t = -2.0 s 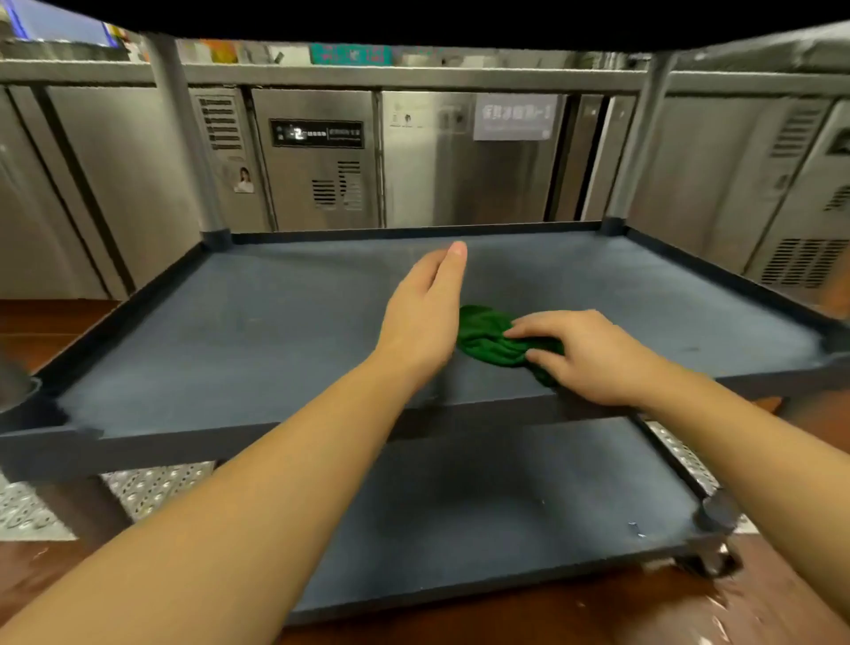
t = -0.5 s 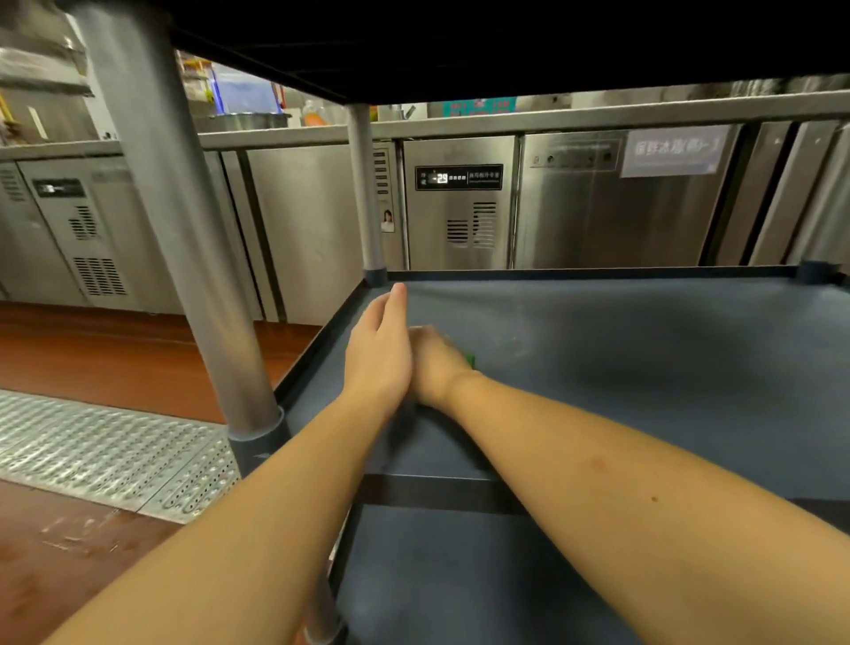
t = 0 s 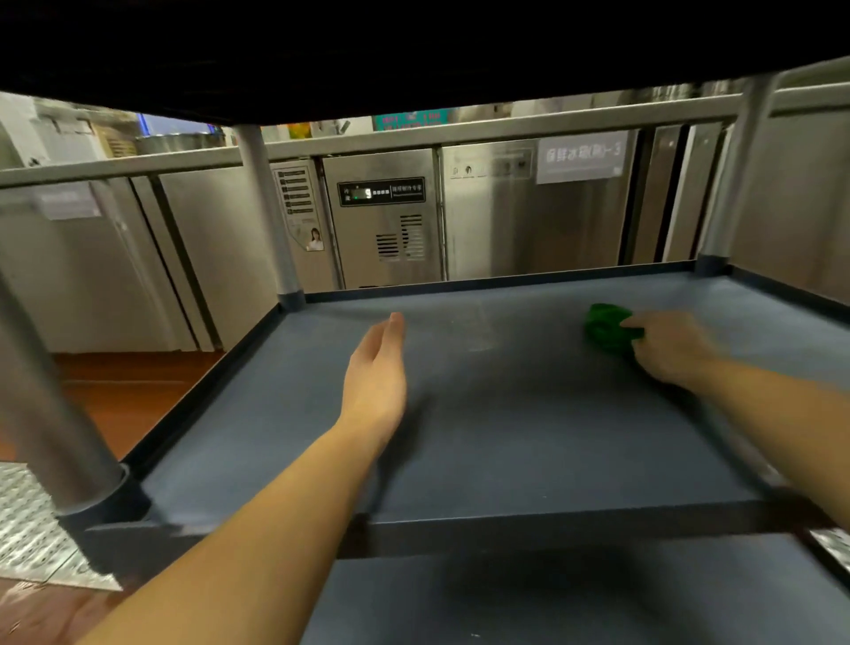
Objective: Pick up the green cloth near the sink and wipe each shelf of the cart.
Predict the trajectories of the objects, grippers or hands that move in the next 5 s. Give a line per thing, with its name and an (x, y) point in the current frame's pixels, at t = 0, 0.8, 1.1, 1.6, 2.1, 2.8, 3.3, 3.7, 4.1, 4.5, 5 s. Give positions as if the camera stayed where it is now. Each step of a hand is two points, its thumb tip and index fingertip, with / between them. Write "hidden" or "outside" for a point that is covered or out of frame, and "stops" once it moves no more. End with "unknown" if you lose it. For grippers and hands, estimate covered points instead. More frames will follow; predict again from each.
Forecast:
green cloth: (612, 328) (395, 328) (339, 352) (364, 325) (568, 307) (351, 316) (628, 302) (792, 318) (527, 360) (320, 410) (569, 410)
left hand: (392, 310)/(395, 312) (309, 304)/(329, 305) (247, 298)/(257, 291) (255, 293)/(266, 285) (294, 294)/(303, 291) (262, 305)/(284, 292) (403, 296)/(407, 295) (463, 303)/(468, 297) (376, 312)/(390, 308) (222, 316)/(246, 300) (448, 335)/(455, 320)
right hand: (638, 340)/(624, 323) (378, 345)/(382, 332) (270, 363)/(272, 352) (377, 335)/(382, 334) (574, 322)/(580, 323) (370, 333)/(367, 330) (640, 318)/(638, 320) (807, 323)/(808, 334) (544, 385)/(523, 354) (237, 446)/(237, 425) (640, 417)/(561, 403)

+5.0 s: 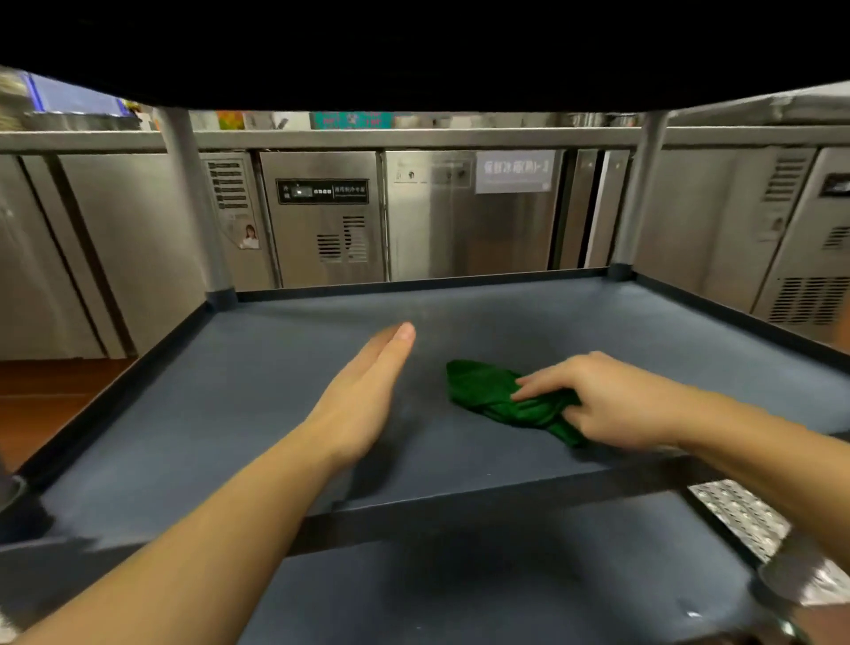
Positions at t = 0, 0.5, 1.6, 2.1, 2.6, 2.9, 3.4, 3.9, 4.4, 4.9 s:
green cloth: (511, 398) (712, 403) (174, 502) (671, 397) (663, 352) (387, 354) (376, 359) (705, 336) (530, 391) (565, 463)
left hand: (401, 325)/(405, 312) (486, 324)/(485, 315) (151, 311)/(206, 322) (424, 304)/(429, 302) (347, 318)/(365, 322) (308, 323)/(332, 327) (337, 309)/(345, 309) (592, 289)/(581, 295) (502, 285)/(491, 298) (494, 269)/(523, 335)
right hand: (572, 400)/(504, 391) (764, 416)/(691, 405) (232, 482)/(142, 493) (760, 420)/(670, 404) (680, 366)/(674, 361) (393, 374)/(382, 366) (408, 381)/(388, 371) (735, 365)/(716, 346) (561, 385)/(506, 358) (602, 457)/(529, 416)

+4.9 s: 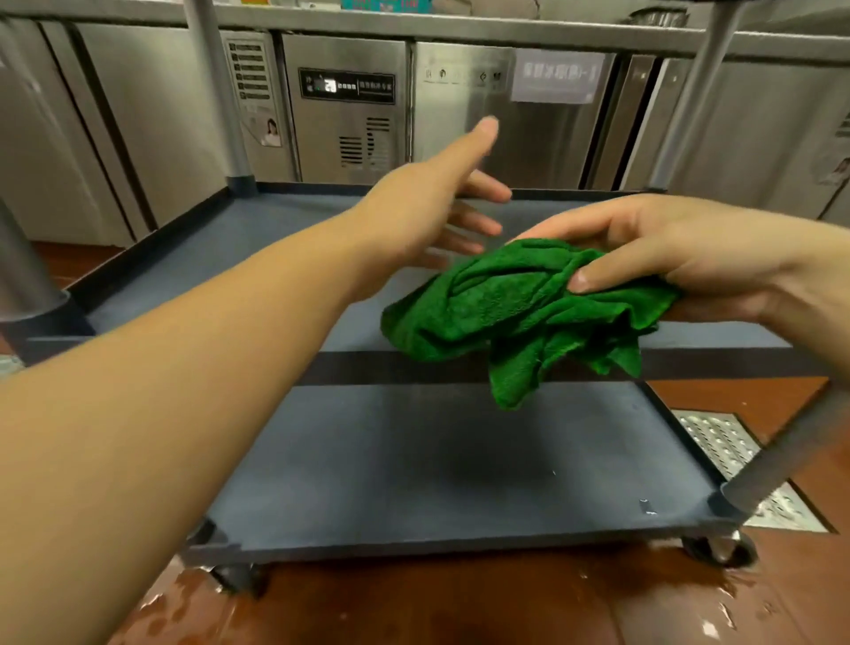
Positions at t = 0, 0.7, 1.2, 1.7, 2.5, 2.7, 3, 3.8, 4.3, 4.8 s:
green cloth: (531, 313) (511, 501) (436, 491) (369, 474) (552, 485) (649, 503) (625, 487) (340, 520) (491, 451) (615, 474)
left hand: (490, 123)/(514, 206) (386, 429)/(412, 451) (348, 428)/(362, 435) (296, 425)/(310, 444) (339, 428)/(361, 442) (356, 427)/(378, 444) (360, 429)/(382, 444) (247, 437)/(276, 452) (297, 437)/(321, 448) (390, 429)/(407, 441)
right hand: (566, 310)/(503, 268) (532, 489)/(483, 473) (436, 487)/(436, 459) (358, 492)/(367, 463) (562, 493)/(557, 471) (662, 509)/(653, 488) (626, 493)/(631, 486) (270, 519)/(258, 499) (510, 452)/(503, 437) (625, 489)/(630, 484)

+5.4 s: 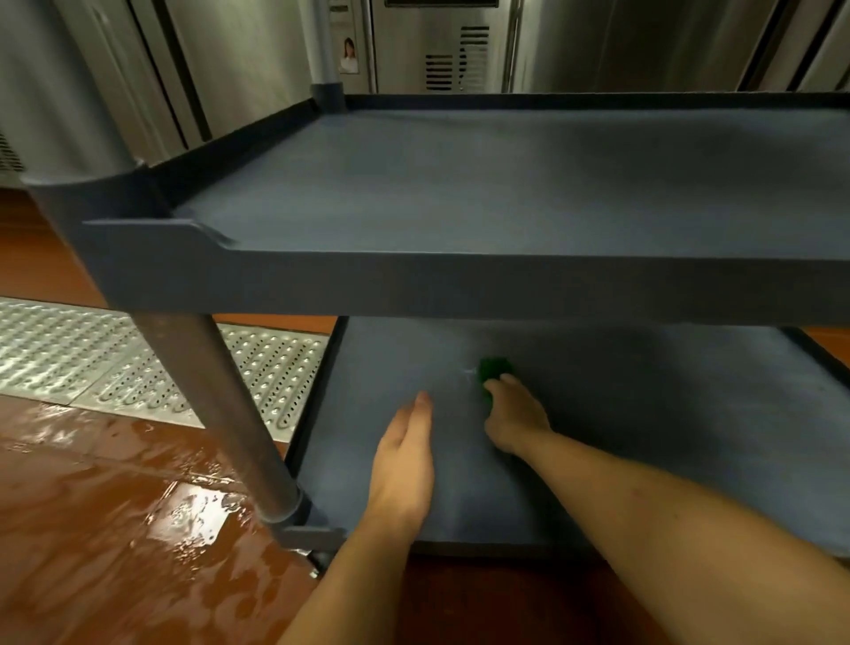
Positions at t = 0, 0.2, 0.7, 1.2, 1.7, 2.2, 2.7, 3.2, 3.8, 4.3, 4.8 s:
green cloth: (495, 374) (402, 379) (414, 388) (766, 444) outside (578, 370) (347, 378) (563, 398) (770, 461) (445, 422) (393, 429)
left hand: (423, 392)/(436, 389) (373, 394)/(374, 379) (363, 397)/(361, 380) (472, 382)/(462, 374) (523, 390)/(506, 382) (419, 383)/(422, 374) (338, 373)/(346, 356) (408, 368)/(408, 349) (501, 372)/(501, 349) (410, 377)/(409, 366) (369, 379)/(376, 366)
right hand: (493, 415)/(488, 381) (409, 416)/(401, 388) (431, 390)/(428, 377) (766, 456)/(786, 463) outside (574, 389)/(571, 374) (358, 408)/(353, 407) (573, 401)/(569, 386) (792, 482)/(776, 466) (445, 456)/(433, 455) (384, 442)/(377, 432)

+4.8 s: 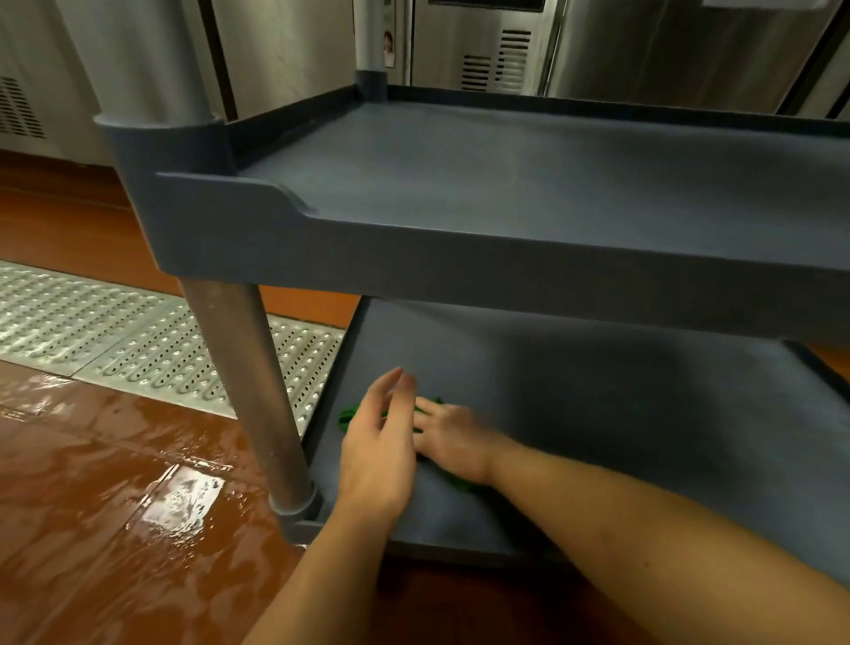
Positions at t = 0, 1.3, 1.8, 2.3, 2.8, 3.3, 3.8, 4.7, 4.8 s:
green cloth: (412, 428) (678, 397) (522, 415) (314, 439) (698, 476) (793, 505) (487, 449) outside outside
left hand: (407, 373)/(410, 361) (473, 377)/(465, 364) (422, 386)/(426, 373) (407, 368)/(415, 361) (507, 390)/(497, 377) (501, 382)/(492, 370) (440, 383)/(435, 377) (610, 400)/(580, 394) (610, 393)/(574, 388)
right hand: (403, 441)/(394, 430) (666, 414)/(684, 388) unknown

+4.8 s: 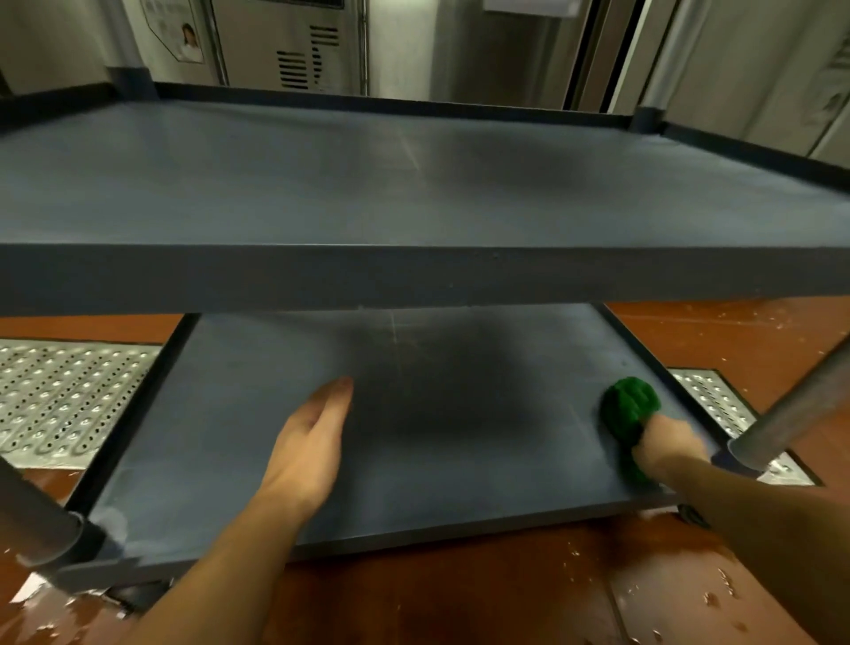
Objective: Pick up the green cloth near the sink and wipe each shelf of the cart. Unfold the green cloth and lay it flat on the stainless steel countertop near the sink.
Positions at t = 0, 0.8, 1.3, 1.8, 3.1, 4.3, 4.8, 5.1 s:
green cloth: (630, 415) (293, 494) (354, 486) hidden hidden hidden hidden hidden
left hand: (347, 374)/(349, 373) (263, 354)/(284, 340) (251, 391)/(255, 359) unknown
right hand: (640, 447)/(647, 445) (307, 482)/(295, 471) (364, 457)/(359, 429) unknown

